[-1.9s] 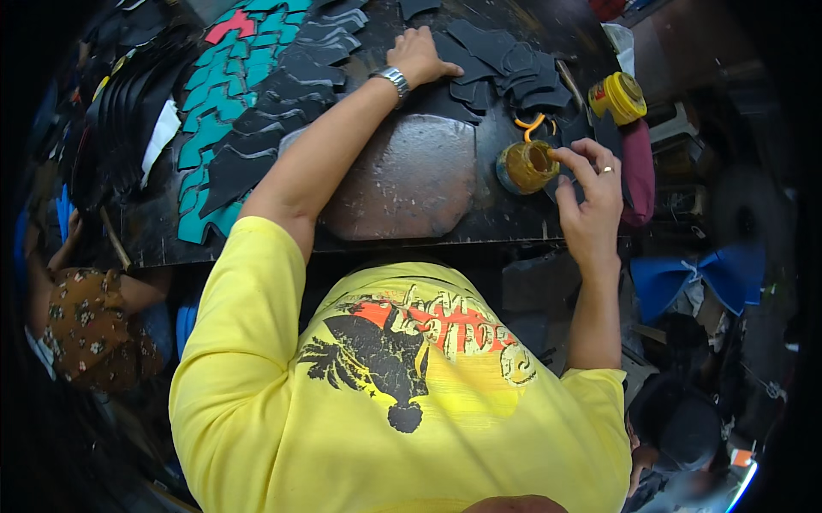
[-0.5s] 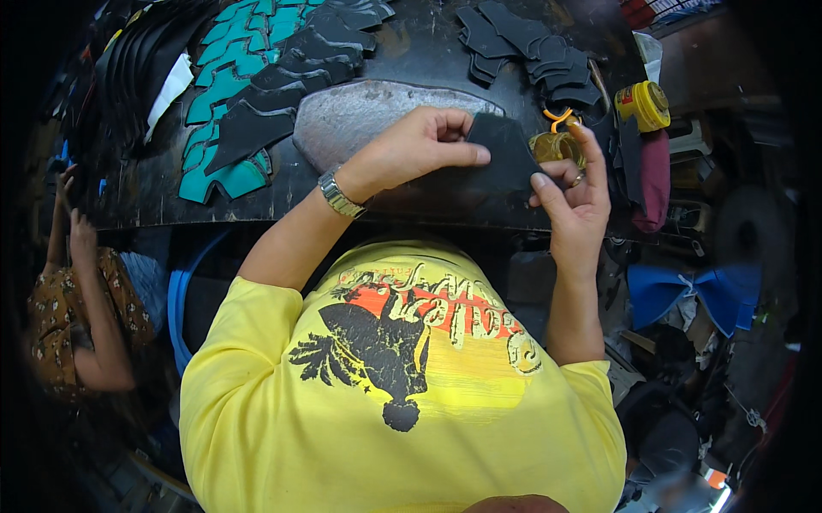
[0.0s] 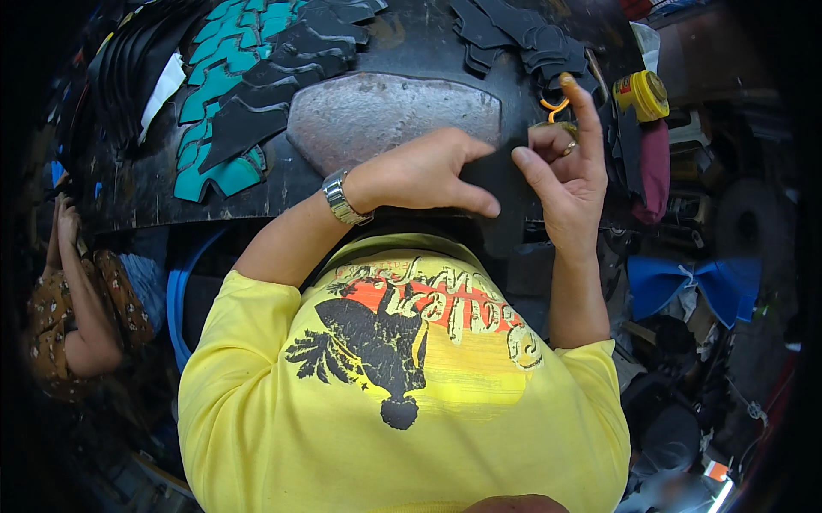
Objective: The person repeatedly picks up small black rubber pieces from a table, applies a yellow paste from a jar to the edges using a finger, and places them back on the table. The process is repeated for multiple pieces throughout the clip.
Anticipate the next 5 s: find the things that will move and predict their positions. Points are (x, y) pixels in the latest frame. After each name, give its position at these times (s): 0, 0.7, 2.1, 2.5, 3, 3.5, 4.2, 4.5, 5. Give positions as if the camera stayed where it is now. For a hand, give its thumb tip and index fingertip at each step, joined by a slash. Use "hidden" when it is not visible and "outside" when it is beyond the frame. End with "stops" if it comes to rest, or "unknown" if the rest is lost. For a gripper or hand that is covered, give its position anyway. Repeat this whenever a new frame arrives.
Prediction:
black rubber piece: (501, 186) (505, 182) (478, 192) (474, 186) (468, 174) (415, 115) outside outside outside
left hand: (495, 210)/(494, 179) (491, 194)/(500, 168) (494, 161)/(508, 145) (490, 147)/(505, 134) (484, 139)/(501, 135) (411, 89)/(416, 64) outside outside outside
right hand: (518, 159)/(562, 85) (526, 178)/(557, 111) (534, 175)/(528, 143) (526, 182)/(511, 156) (514, 214)/(504, 199) (496, 183)/(497, 156) (435, 169)/(429, 136) (435, 170)/(429, 139) (444, 169)/(456, 128)

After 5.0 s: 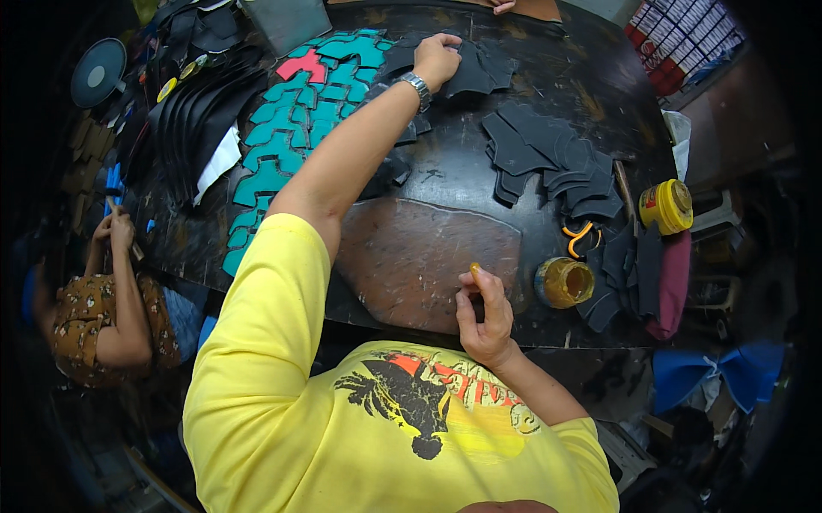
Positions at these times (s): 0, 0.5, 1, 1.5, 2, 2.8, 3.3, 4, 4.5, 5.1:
black rubber piece: (465, 71) (478, 70) (485, 71) (478, 77) stops
black rubber piece: (514, 146) (514, 146) (514, 146) (526, 157) (520, 223) (468, 277) (479, 305) (483, 339) (467, 337) (458, 340)
left hand: (458, 55)/(459, 43) (457, 62)/(463, 46) (478, 73)/(481, 53) (540, 150)/(541, 122) (461, 208)/(492, 213) (459, 283)/(464, 244) (471, 308)/(487, 262) (482, 338)/(493, 313) (484, 318)/(489, 313) (480, 320)/(491, 310)
right hand: (463, 296)/(474, 265) (457, 296)/(464, 268) (456, 292)/(466, 263) (455, 293)/(474, 260) (506, 350)/(510, 326) (607, 281)/(611, 268) (619, 327)/(631, 303) (533, 323)/(596, 268) (533, 315)/(533, 292) (556, 304)/(546, 282)

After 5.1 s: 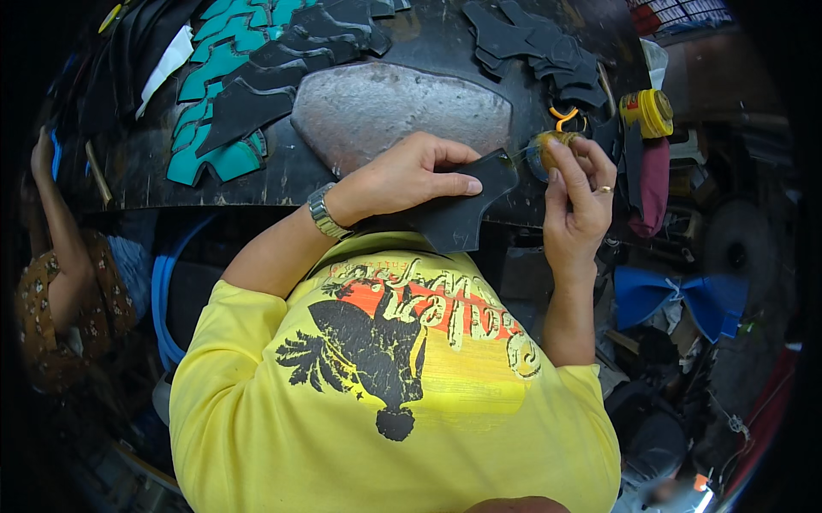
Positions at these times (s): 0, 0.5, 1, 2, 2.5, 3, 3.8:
black rubber piece: (460, 208) (461, 222) (464, 218) (460, 194) (456, 183) (451, 166) (388, 92)
left hand: (478, 188)/(486, 182) (479, 204)/(491, 191) (485, 195)/(497, 183) (477, 151)/(490, 157) (472, 142)/(486, 148) (460, 127)/(473, 129) (381, 116)/(361, 49)
right hand: (557, 175)/(551, 146) (517, 189)/(504, 164) (529, 197)/(527, 180) (500, 207)/(494, 186) (497, 225)/(491, 207) (506, 208)/(490, 185) (488, 200)/(515, 166)

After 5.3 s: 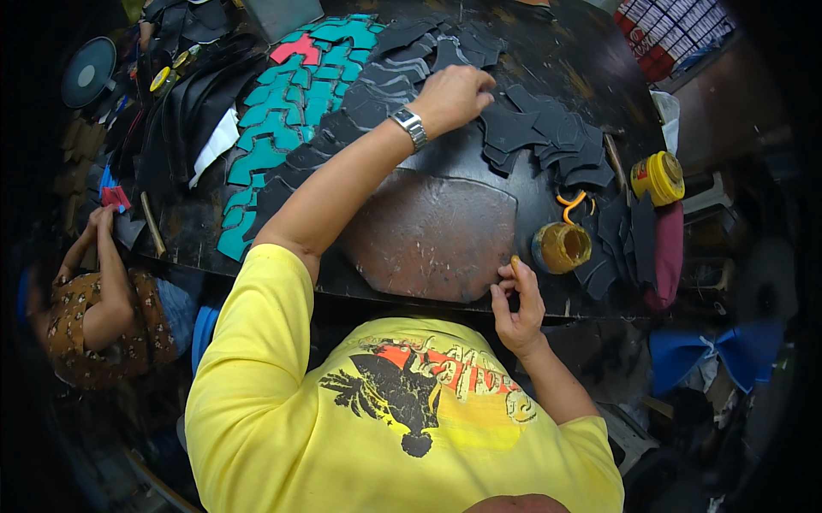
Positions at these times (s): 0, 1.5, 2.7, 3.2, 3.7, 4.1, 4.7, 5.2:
black rubber piece: (511, 128) (461, 229) (455, 225) (446, 227) (440, 214) (445, 211) (443, 209) (460, 234)
left hand: (489, 97)/(488, 83) (454, 230)/(460, 181) (461, 252)/(466, 237) (455, 254)/(465, 236) (450, 240)/(460, 232) (458, 236)/(467, 228) (458, 231)/(465, 225) (465, 258)/(470, 230)
right hand: (496, 289)/(514, 259) (589, 288)/(590, 260) (509, 248)/(507, 213) (493, 252)/(479, 225) (498, 287)/(482, 276) (511, 275)/(491, 258) (481, 304)/(456, 294) (481, 275)/(529, 199)

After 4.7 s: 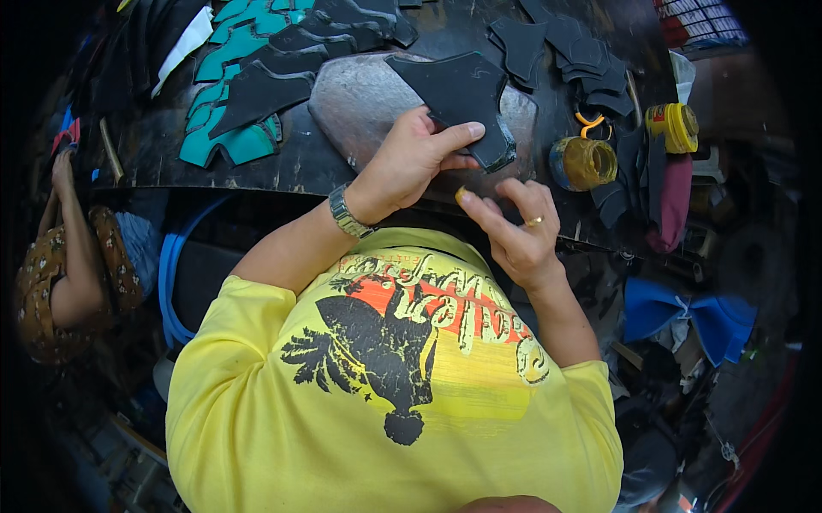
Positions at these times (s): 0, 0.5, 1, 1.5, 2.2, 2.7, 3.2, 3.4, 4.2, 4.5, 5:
black rubber piece: (462, 97) (481, 127) (410, 22) outside outside stops
black rubber piece: (519, 45) (519, 45) (519, 45) (519, 45) (519, 45) (519, 45) (522, 37) (515, 33) (477, 131) (447, 147) (455, 153)
left hand: (476, 126)/(483, 121) (487, 155)/(493, 126) (372, 48)/(365, 37) outside outside (498, 37)/(493, 17) (505, 45)/(496, 13) (494, 30)/(483, 12) (454, 145)/(448, 127) (416, 135)/(412, 104) (437, 152)/(430, 119)
right hand: (492, 214)/(470, 198) (498, 179)/(558, 105) (493, 153)/(550, 100) (460, 170)/(493, 123) (460, 169)/(487, 123) (459, 169)/(495, 123) (459, 168)/(492, 122) (463, 168)/(499, 123) (517, 154)/(558, 103) (493, 161)/(526, 112) (489, 159)/(522, 117)

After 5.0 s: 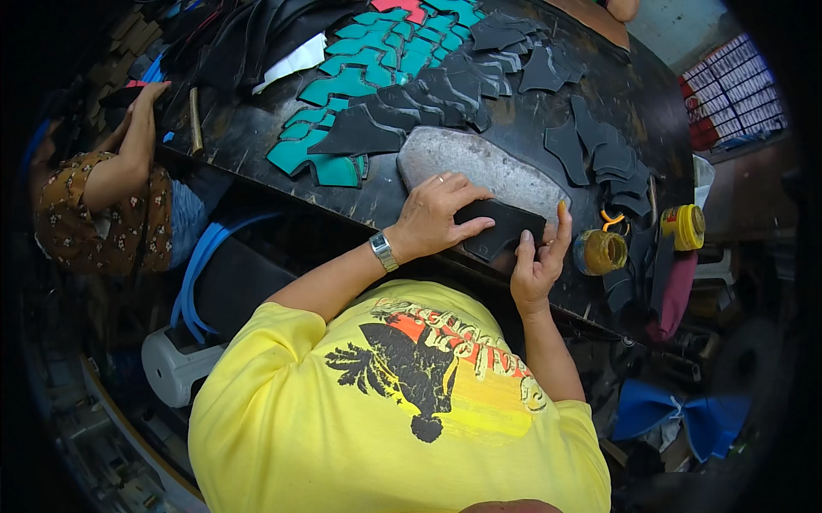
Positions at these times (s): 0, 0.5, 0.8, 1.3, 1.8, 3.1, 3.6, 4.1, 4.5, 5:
black rubber piece: (501, 227) (500, 231) (498, 233) (495, 238) (505, 260) (514, 288) (517, 282) (521, 276) (520, 264) (512, 271)
left hand: (486, 224)/(487, 195) (486, 217)/(490, 193) (484, 215)/(482, 199) (485, 220)/(484, 200) (508, 247)/(510, 244) (530, 274)/(541, 264) (532, 262)/(542, 255) (535, 252)/(545, 248) (533, 239)/(544, 237) (531, 250)/(542, 241)
right hand: (524, 239)/(558, 208) (521, 229)/(555, 199) (520, 227)/(555, 197) (515, 231)/(550, 196) (609, 240)/(617, 239) (567, 284)/(559, 255) (573, 295)/(571, 272) (560, 288)/(555, 264) (543, 304)/(538, 289) (579, 293)/(576, 271)

